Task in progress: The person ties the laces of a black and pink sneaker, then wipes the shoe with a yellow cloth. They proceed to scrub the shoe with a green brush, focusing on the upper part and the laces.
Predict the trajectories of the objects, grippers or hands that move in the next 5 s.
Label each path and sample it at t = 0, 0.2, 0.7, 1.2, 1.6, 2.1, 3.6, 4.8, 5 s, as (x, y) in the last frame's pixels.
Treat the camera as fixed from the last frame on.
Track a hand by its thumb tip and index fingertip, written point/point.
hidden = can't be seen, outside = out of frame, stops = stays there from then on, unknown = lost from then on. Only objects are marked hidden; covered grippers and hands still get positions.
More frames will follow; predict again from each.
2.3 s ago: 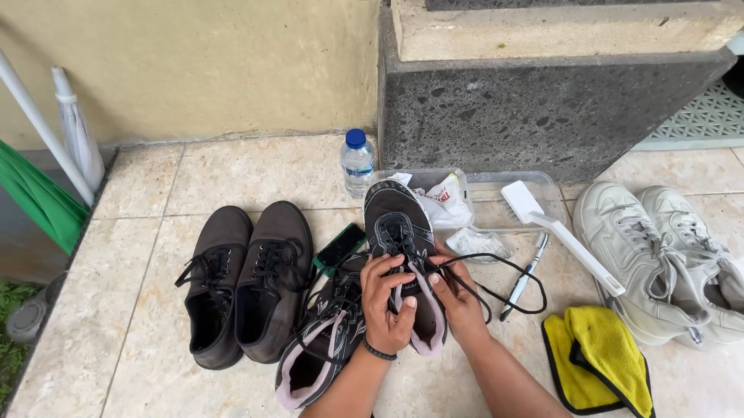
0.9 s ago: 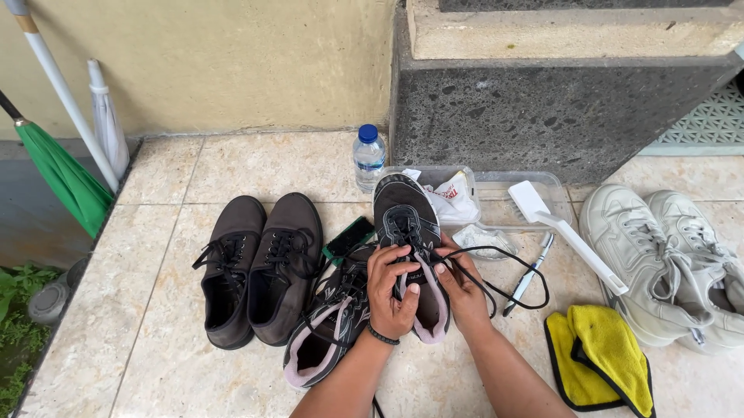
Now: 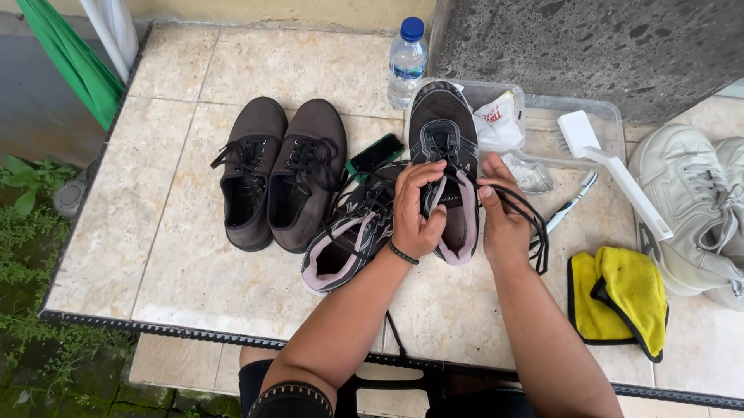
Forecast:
left hand: (443, 203)/(445, 177) (446, 204)/(436, 173) (455, 202)/(443, 173) (460, 201)/(456, 184) (460, 199)/(450, 190) (451, 200)/(462, 179) (433, 196)/(449, 191) stops
right hand: (484, 188)/(480, 181) (486, 186)/(483, 181) (480, 192)/(489, 177) (469, 197)/(476, 187) (468, 202)/(473, 197) (456, 210)/(453, 197) (484, 193)/(479, 164) stops

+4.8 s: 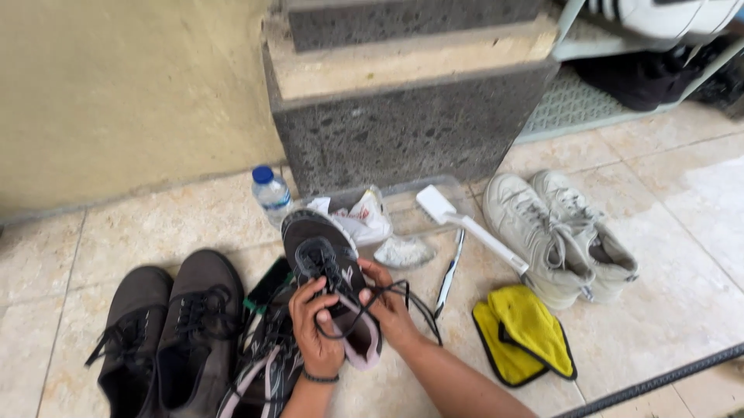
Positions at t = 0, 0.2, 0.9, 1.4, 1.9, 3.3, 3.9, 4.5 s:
left hand: (320, 315)/(337, 299) (321, 315)/(338, 297) (318, 311)/(336, 297) (309, 314)/(331, 296) (307, 320)/(335, 296) (340, 316)/(343, 288) (322, 319)/(329, 292) (333, 310)/(336, 299)
right hand: (362, 293)/(358, 264) (363, 293)/(360, 263) (363, 292)/(360, 259) (360, 294)/(361, 259) (375, 280)/(370, 299) (342, 315)/(334, 299) (403, 291)/(387, 272) (402, 274)/(376, 275)

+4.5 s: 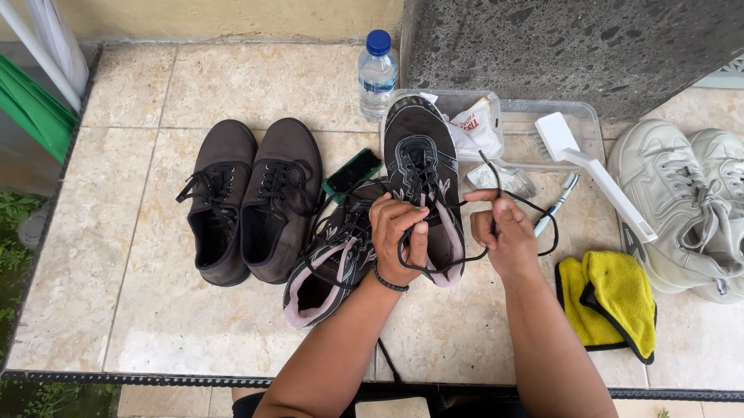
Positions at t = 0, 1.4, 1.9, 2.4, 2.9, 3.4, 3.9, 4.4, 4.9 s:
black and pink sneaker: (424, 185) (425, 185) (424, 186) (424, 187) (425, 186) (428, 186) (445, 189) (457, 197) (454, 199)
left hand: (422, 222)/(428, 212) (436, 223)/(442, 217) (424, 222)/(409, 212) (424, 220)/(403, 215) (431, 222)/(417, 219) (415, 217)/(409, 212) (417, 223)/(410, 221) (425, 220)/(425, 209) (415, 216)/(423, 195)
right hand: (504, 205)/(471, 198) (461, 216)/(463, 208) (451, 227)/(460, 220) (463, 217)/(473, 215) (460, 222)/(468, 223) (435, 227)/(450, 227) (446, 226)/(465, 230) (454, 221)/(474, 226) (446, 221)/(465, 225)

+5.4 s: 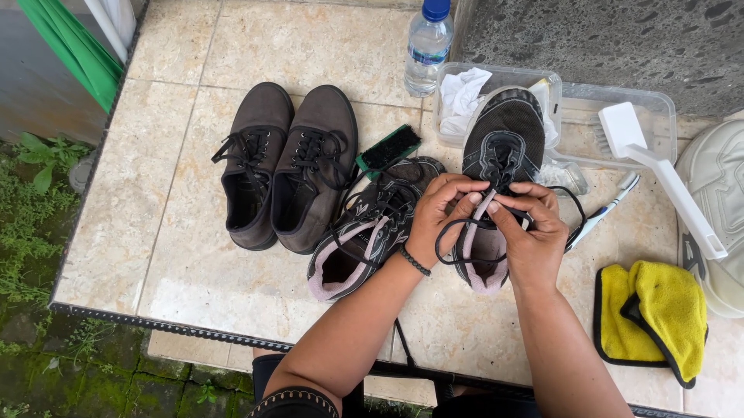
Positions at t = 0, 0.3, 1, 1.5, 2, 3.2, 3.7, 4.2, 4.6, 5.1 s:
left hand: (479, 194)/(485, 181) (454, 190)/(463, 188) (443, 183)/(404, 167) (469, 194)/(480, 187) (463, 191)/(477, 186) (468, 193)/(480, 188) (450, 190)/(463, 193) (467, 193)/(476, 183) stops
right hand: (489, 204)/(500, 197) (484, 215)/(501, 187) (516, 206)/(509, 180) (515, 205)/(505, 183) (514, 206)/(503, 184) (515, 203)/(505, 189) (491, 206)/(497, 192) stops

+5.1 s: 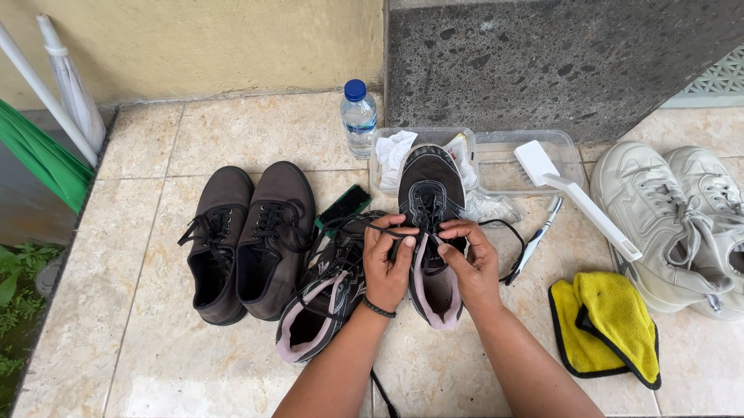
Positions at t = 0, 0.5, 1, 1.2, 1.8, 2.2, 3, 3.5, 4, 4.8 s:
left hand: (409, 237)/(415, 231) (405, 234)/(415, 234) (412, 238)/(415, 232) (411, 237)/(415, 233) (388, 232)/(397, 236) (413, 236)/(418, 232) (400, 235)/(399, 228) (387, 234)/(399, 234) (391, 235)/(407, 234) (412, 254)/(415, 233)

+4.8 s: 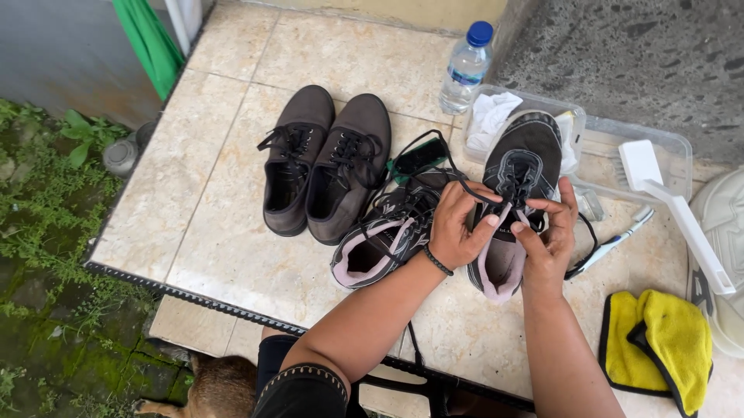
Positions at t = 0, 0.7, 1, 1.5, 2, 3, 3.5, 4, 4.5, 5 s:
left hand: (496, 216)/(503, 197) (509, 225)/(500, 198) (506, 224)/(498, 202) (507, 224)/(501, 203) (487, 203)/(497, 199) (492, 206)/(503, 197) (487, 199)/(501, 195) (491, 199)/(506, 196) (488, 195)/(505, 197) (481, 193)/(494, 200)
right hand: (515, 224)/(533, 207) (512, 220)/(532, 204) (517, 222)/(531, 206) (521, 221)/(534, 206) (519, 221)/(532, 219) (521, 220)/(529, 220) (520, 217)/(528, 212) (526, 213)/(526, 210) (523, 212)/(521, 216) (522, 219)/(528, 223)

